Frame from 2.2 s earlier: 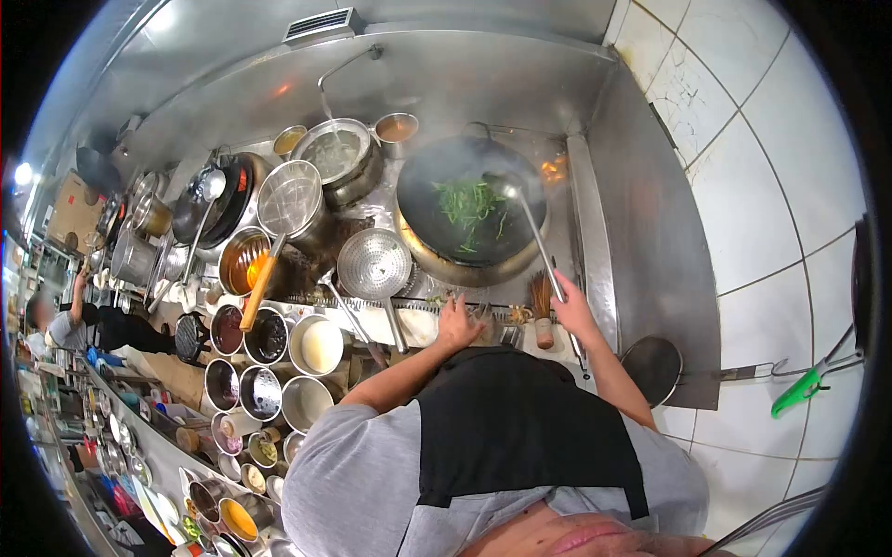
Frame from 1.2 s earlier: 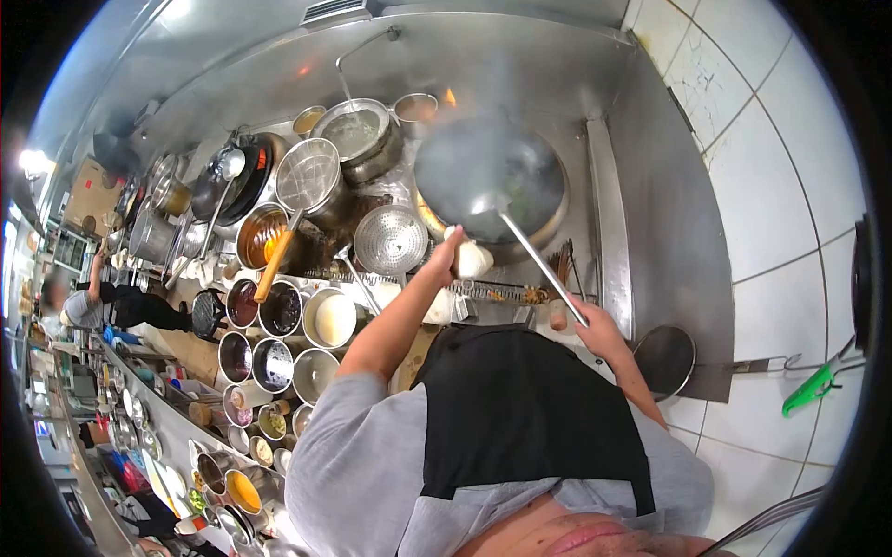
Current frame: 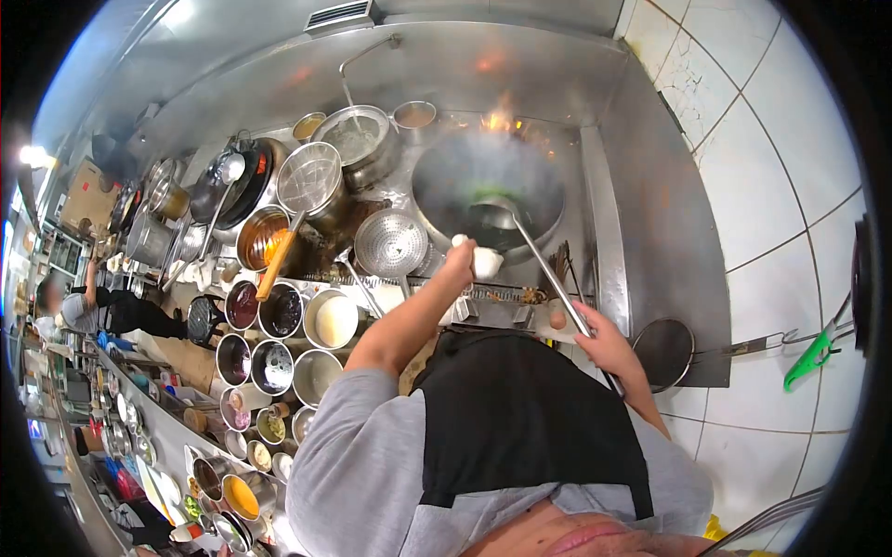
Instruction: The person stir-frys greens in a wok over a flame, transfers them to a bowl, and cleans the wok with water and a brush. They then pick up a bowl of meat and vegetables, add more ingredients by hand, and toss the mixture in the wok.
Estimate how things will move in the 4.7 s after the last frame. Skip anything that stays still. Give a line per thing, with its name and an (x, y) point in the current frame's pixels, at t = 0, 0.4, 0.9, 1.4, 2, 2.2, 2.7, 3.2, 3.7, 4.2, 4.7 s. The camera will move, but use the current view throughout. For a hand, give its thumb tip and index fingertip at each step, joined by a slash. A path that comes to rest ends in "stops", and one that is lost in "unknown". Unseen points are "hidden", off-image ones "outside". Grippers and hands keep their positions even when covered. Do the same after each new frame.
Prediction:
black wok: (488, 191) (485, 197) (486, 200) (497, 203) (487, 208) (467, 223) (454, 225) (458, 227) (346, 412) outside outside
long steel ladle: (537, 253) (527, 238) (534, 261) (558, 232) (509, 255) (497, 272) (474, 275) (469, 269) (391, 348) outside outside
small white cloth: (482, 259) (482, 282) (489, 267) (485, 271) (467, 293) (449, 313) (439, 325) (452, 309) (438, 469) outside outside
leafy greens: (491, 199) (484, 173) (477, 197) (499, 202) (464, 196) (443, 221) (426, 218) (396, 242) (265, 387) outside outside
left hand: (478, 246)/(479, 247) (477, 266)/(481, 265) (481, 246)/(483, 249) (482, 256)/(497, 261) (466, 274)/(467, 270) (450, 294)/(454, 292) (442, 303)/(444, 300) (447, 290)/(450, 288) (416, 463)/(407, 451) outside outside
right hand: (580, 337)/(575, 303) (557, 315)/(554, 283) (582, 341)/(576, 307) (578, 320)/(585, 287) (533, 293)/(525, 279) (536, 309)/(522, 297) (507, 332)/(499, 324) (505, 303)/(495, 300) (487, 369)/(449, 351) (406, 552)/(387, 547) outside

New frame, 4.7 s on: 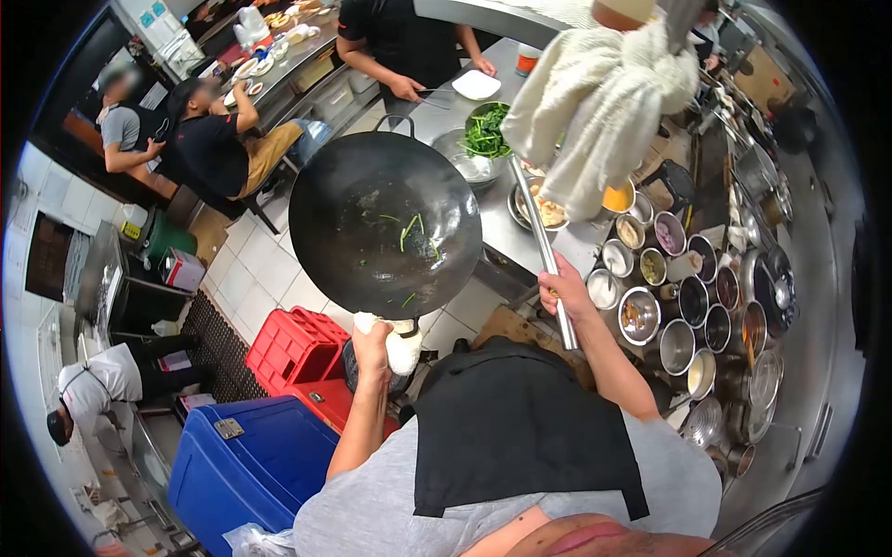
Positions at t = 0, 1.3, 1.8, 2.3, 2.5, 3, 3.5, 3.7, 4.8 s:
black wok: (385, 224) (373, 188) (349, 174) (335, 170) (350, 195) (584, 284) (740, 462) (720, 491) (707, 503)
long steel ladle: (534, 216) (498, 176) (517, 167) (509, 169) (521, 180) (626, 289) (742, 537) (720, 550) (762, 448)
small white cloth: (399, 345) (411, 306) (398, 282) (385, 280) (383, 314) (501, 382) (669, 453) (682, 470) hidden
leafy greens: (486, 132) (474, 167) stops
left hand: (388, 325)/(383, 310) (392, 285)/(384, 281) (380, 261)/(371, 254) (366, 262)/(356, 254) (370, 291)/(363, 284) (511, 359)/(514, 340) (690, 451)/(693, 445) (695, 470)/(693, 470) (637, 493)/(649, 487)
right hand: (543, 277)/(540, 252) (587, 227)/(581, 221) (602, 222)/(594, 213) (599, 230)/(595, 224) (591, 260)/(588, 241) (605, 393)/(611, 380) (710, 526)/(713, 526) (678, 542)/(681, 543) (746, 454)/(745, 455)

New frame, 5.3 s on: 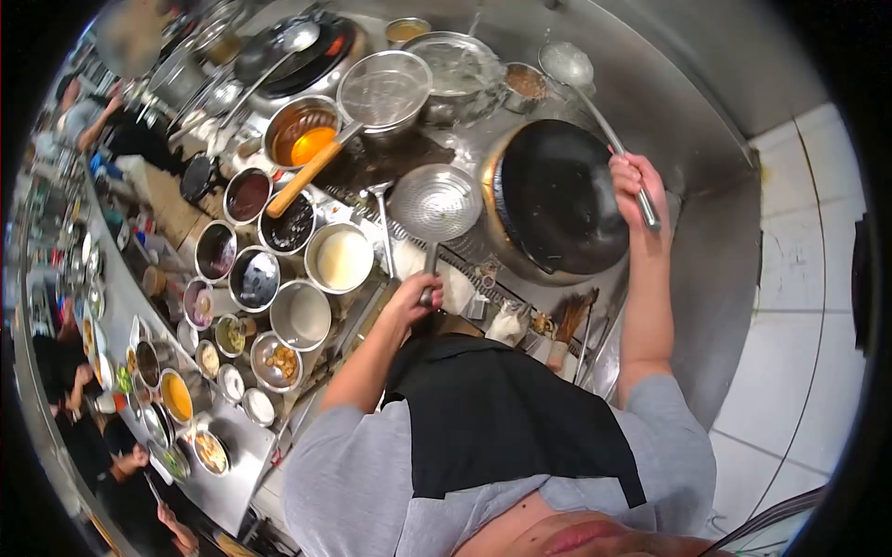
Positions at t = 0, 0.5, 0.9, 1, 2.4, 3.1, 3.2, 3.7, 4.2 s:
long steel ladle: (604, 125) (659, 226) (655, 188) (605, 141) (624, 303) (589, 290) hidden hidden hidden
perforated steel skimmer: (436, 210) (563, 185) (522, 146) (473, 161) (435, 213) (435, 213) (435, 213) hidden hidden
left hand: (439, 283)/(436, 276) (544, 237)/(539, 232) (492, 245)/(478, 218) (463, 273)/(453, 252) (445, 313)/(446, 288) (393, 462)/(376, 446) (387, 471)/(370, 455) (340, 510)/(324, 499) (324, 528)/(309, 519)
right hand: (628, 155)/(618, 154) (661, 281)/(659, 255) (644, 239)/(652, 211) (606, 183)/(605, 165) (625, 350)/(633, 324) (431, 310)/(416, 282) (359, 394)/(329, 374) outside unknown

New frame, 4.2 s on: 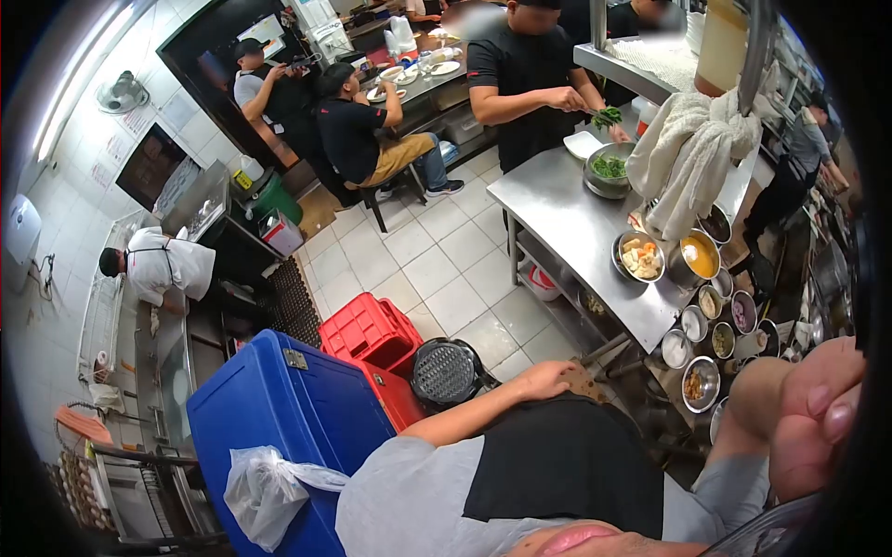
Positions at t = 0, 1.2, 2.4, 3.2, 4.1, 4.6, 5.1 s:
left hand: (567, 386)/(575, 367) (573, 371)/(574, 352) (543, 348)/(536, 333) (520, 377)/(516, 365) (509, 392)/(502, 382) (498, 396)/(492, 389) (505, 393)/(500, 385)

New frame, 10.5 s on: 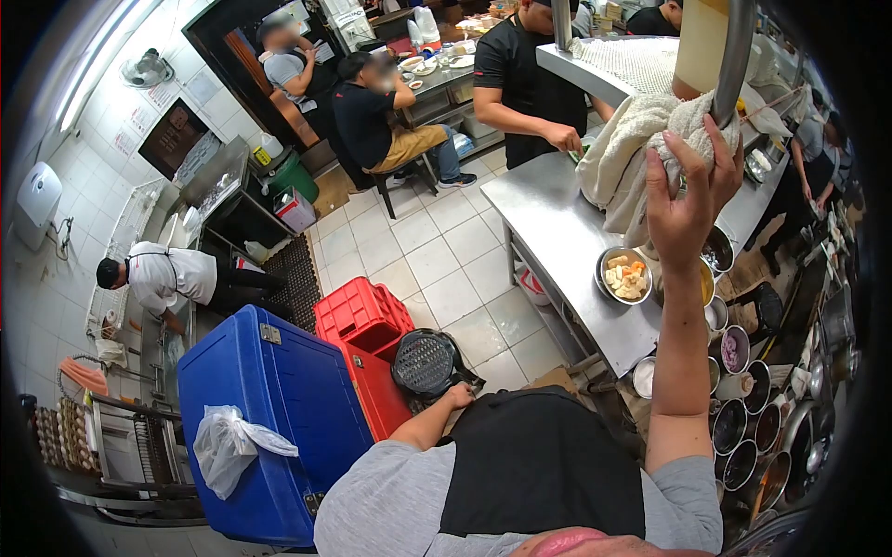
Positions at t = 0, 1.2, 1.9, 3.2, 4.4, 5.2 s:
large knotted white towel: (641, 159) (641, 159) (641, 159) (687, 192) hidden hidden
left hand: (473, 400)/(471, 390) (475, 400)/(473, 390) (476, 401)/(472, 390) (467, 392)/(468, 389) (571, 488)/(580, 477) outside

